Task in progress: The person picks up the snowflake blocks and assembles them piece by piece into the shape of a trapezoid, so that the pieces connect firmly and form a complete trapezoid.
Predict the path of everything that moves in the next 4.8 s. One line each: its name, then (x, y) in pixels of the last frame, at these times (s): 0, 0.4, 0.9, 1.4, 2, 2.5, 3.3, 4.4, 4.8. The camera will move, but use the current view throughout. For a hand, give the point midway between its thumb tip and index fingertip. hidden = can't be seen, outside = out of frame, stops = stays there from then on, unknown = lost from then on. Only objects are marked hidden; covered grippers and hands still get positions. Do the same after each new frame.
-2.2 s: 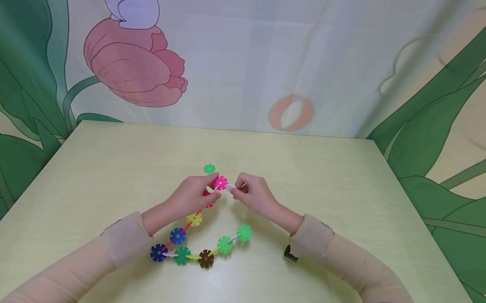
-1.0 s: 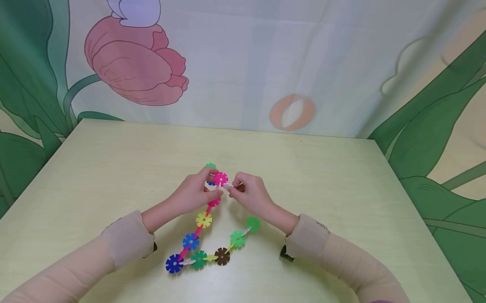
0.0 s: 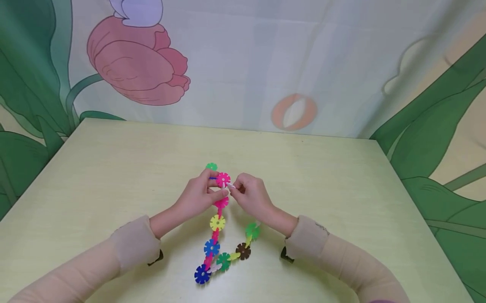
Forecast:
multicolored snowflake block chain: (217, 223) (218, 224) (220, 222) (221, 228) (207, 239) (198, 240) (206, 233) (226, 225) (227, 225)
white snowflake block: (231, 186) (231, 187) (232, 185) (229, 191) (199, 202) (187, 203) (196, 195) (219, 187) (220, 186)
dark blue snowflake block: (213, 179) (213, 179) (213, 179) (213, 179) (213, 179) (213, 180) (234, 182) (238, 186) (238, 187)
left hand: (227, 181) (227, 182) (227, 181) (225, 182) (201, 200) (192, 200) (202, 194) (225, 185) (226, 186)
right hand: (233, 187) (234, 188) (234, 187) (228, 191) (224, 180) (216, 177) (234, 180) stops

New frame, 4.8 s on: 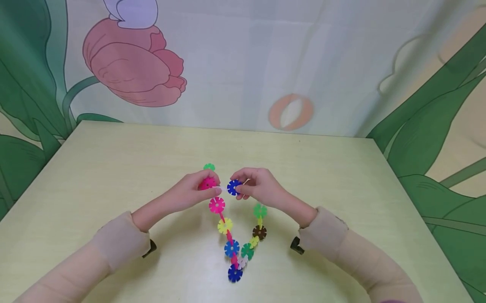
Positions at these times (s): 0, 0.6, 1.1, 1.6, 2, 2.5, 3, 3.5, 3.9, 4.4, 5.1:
multicolored snowflake block chain: (225, 226) (224, 228) (225, 225) (223, 227) (219, 228) (215, 239) (192, 234) (180, 234) (183, 235) (191, 232) (214, 224)
dark blue snowflake block: (235, 187) (233, 189) (231, 187) (230, 188) (225, 189) (217, 200) (190, 196) (179, 197) (183, 197) (191, 193) (214, 186)
green snowflake block: (209, 167) (209, 167) (209, 167) (209, 167) (209, 167) (209, 167) (209, 167) (209, 167) (209, 168) (227, 179) (258, 174)
left hand: (223, 186) (224, 187) (224, 185) (228, 185) (222, 189) (219, 196) (195, 194) (186, 194) (189, 193) (196, 190) (218, 182)
right hand: (234, 182) (232, 184) (232, 182) (231, 183) (227, 184) (221, 190) (221, 172) (213, 164) (211, 168) (228, 179) (256, 172)

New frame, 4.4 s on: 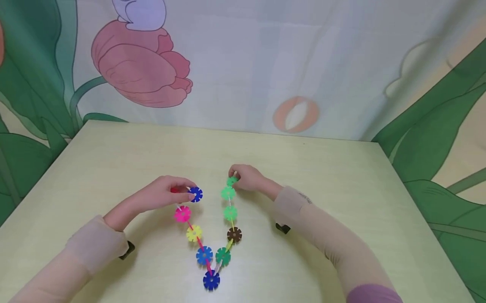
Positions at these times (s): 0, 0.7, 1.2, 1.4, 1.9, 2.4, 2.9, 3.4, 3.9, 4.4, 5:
multicolored snowflake block chain: (194, 233) (218, 226) (225, 225) (225, 225) (226, 226) (226, 228) stops
dark blue snowflake block: (195, 194) (218, 188) (226, 187) stops
green snowflake block: (232, 181) (262, 177) (248, 187) (244, 188) (242, 190) (242, 190) (242, 189) (241, 190) (240, 192) (241, 190) (249, 185)
left hand: (200, 191) (223, 183) (230, 183) stops
right hand: (232, 180) (260, 174) (248, 184) (245, 185) (243, 187) (243, 188) (242, 190) (241, 191) (240, 193) (239, 190) (249, 185)

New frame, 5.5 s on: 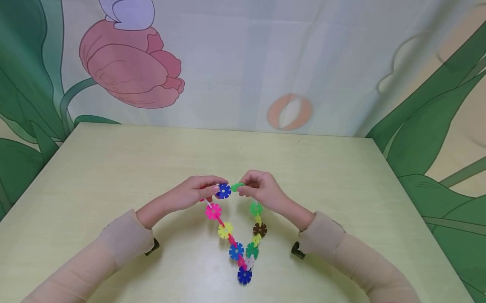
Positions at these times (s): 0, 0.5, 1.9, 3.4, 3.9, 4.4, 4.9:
multicolored snowflake block chain: (226, 231) (226, 231) (226, 234) (222, 239) stops
dark blue snowflake block: (223, 191) (225, 191) (225, 194) (222, 200) (215, 197) (216, 198) (217, 204)
green snowflake block: (237, 187) (238, 188) (236, 193) (234, 199) (227, 197) stops
left hand: (226, 183) (227, 184) (229, 186) (228, 196) stops
right hand: (239, 185) (237, 186) (235, 192) (247, 192) (240, 191) (240, 187) (238, 187)

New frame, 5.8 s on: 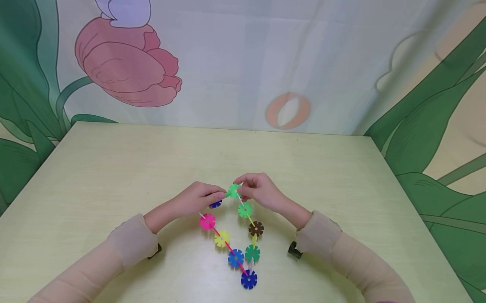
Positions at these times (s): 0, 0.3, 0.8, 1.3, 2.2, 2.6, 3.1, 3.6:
multicolored snowflake block chain: (222, 239) (221, 237) (223, 239) (225, 241) (230, 227) (230, 225) (238, 234) (235, 236)
left hand: (226, 194) (225, 194) (228, 194) (228, 195) (217, 189) (215, 188) (231, 194) (229, 196)

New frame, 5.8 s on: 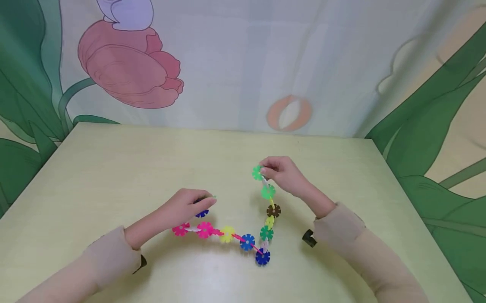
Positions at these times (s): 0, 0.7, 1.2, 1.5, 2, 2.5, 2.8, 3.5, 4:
multicolored snowflake block chain: (227, 234) (225, 234) (224, 239) (222, 241) (218, 242) (221, 239) (223, 242) (226, 247) (228, 247)
dark blue snowflake block: (201, 210) (210, 198) (208, 201) (207, 203) (205, 200) (208, 200) (209, 204) (211, 212) (211, 213)
green snowflake block: hidden (218, 188) (215, 191) (214, 194) (212, 191) (216, 191) (219, 195) (220, 205) (221, 204)
left hand: (216, 199) (219, 186) (218, 188) (217, 189) (215, 185) (218, 188) (219, 194) (222, 203) (224, 203)
right hand: (255, 169) (232, 179) (230, 183) (229, 186) (227, 185) (229, 183) (229, 187) (228, 194) (229, 194)

